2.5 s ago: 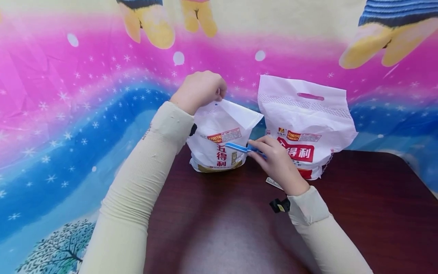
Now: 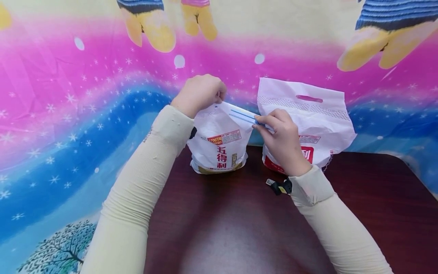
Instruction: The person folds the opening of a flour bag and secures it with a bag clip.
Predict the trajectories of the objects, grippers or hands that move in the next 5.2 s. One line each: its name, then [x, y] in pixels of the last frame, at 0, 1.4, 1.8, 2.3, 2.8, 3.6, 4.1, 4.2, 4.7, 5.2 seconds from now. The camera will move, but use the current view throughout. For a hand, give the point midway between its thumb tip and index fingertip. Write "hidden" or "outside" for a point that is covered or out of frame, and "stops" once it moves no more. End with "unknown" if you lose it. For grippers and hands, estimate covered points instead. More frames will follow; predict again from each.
blue plastic bag clip: [249, 119] [241, 111] [239, 111] [237, 110] [237, 110] [235, 110] [237, 112] stops
right hand: [257, 121] [253, 113] [250, 113] [248, 112] [244, 111] [241, 111] [241, 113] stops

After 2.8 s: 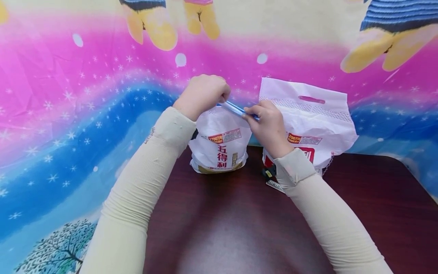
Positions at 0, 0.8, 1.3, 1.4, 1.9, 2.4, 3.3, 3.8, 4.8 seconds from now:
blue plastic bag clip: [240, 110] [238, 111] [240, 113] [240, 113] [242, 114] [243, 115] [247, 116] [250, 117] [251, 127]
left hand: [226, 100] [224, 100] [226, 100] [226, 101] [226, 102] [226, 103] [225, 105] [226, 105] [234, 113]
right hand: [246, 112] [242, 111] [243, 113] [244, 114] [243, 115] [244, 115] [255, 118] [262, 122] [287, 122]

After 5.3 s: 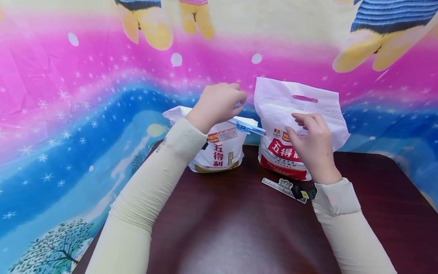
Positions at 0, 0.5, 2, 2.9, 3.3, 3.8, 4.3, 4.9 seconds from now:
left hand: [245, 106] [269, 103] [309, 92] [322, 95] [323, 97] [323, 97] [324, 100] [328, 103]
right hand: [292, 121] [308, 124] [350, 131] [354, 136] [350, 138] [344, 138] [341, 140] [339, 141]

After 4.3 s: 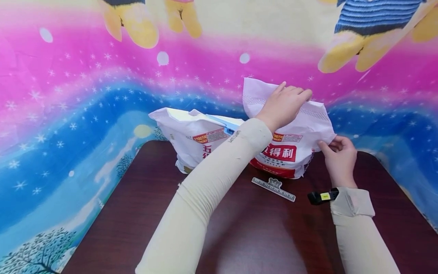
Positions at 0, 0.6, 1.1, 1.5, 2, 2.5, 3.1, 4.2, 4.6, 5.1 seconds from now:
left hand: [311, 100] [314, 102] [311, 99] [307, 98] [306, 103] [307, 102] [305, 102] [313, 118] [308, 121] [307, 125]
right hand: [327, 139] [325, 140] [327, 141] [326, 141] [322, 133] [315, 126] [309, 125] stops

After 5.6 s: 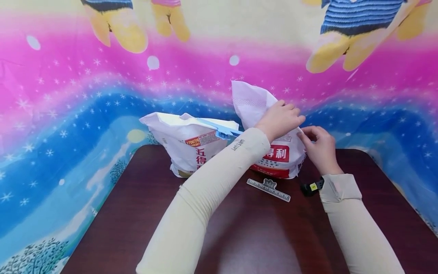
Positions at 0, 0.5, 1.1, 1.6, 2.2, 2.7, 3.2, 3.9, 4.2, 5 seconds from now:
left hand: [299, 124] [295, 120] [291, 114] [287, 106] [281, 101] [281, 103] [279, 102] stops
right hand: [301, 132] [306, 138] [309, 143] [309, 145] [309, 146] stops

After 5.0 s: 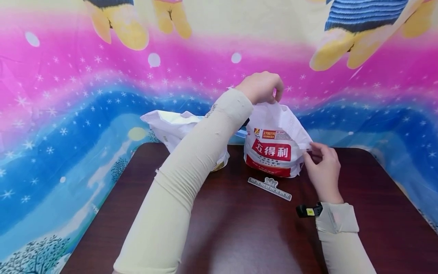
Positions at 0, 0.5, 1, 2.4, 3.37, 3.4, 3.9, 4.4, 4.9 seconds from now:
right hand: [310, 148] [294, 159] [284, 167] [269, 180] [269, 184] stops

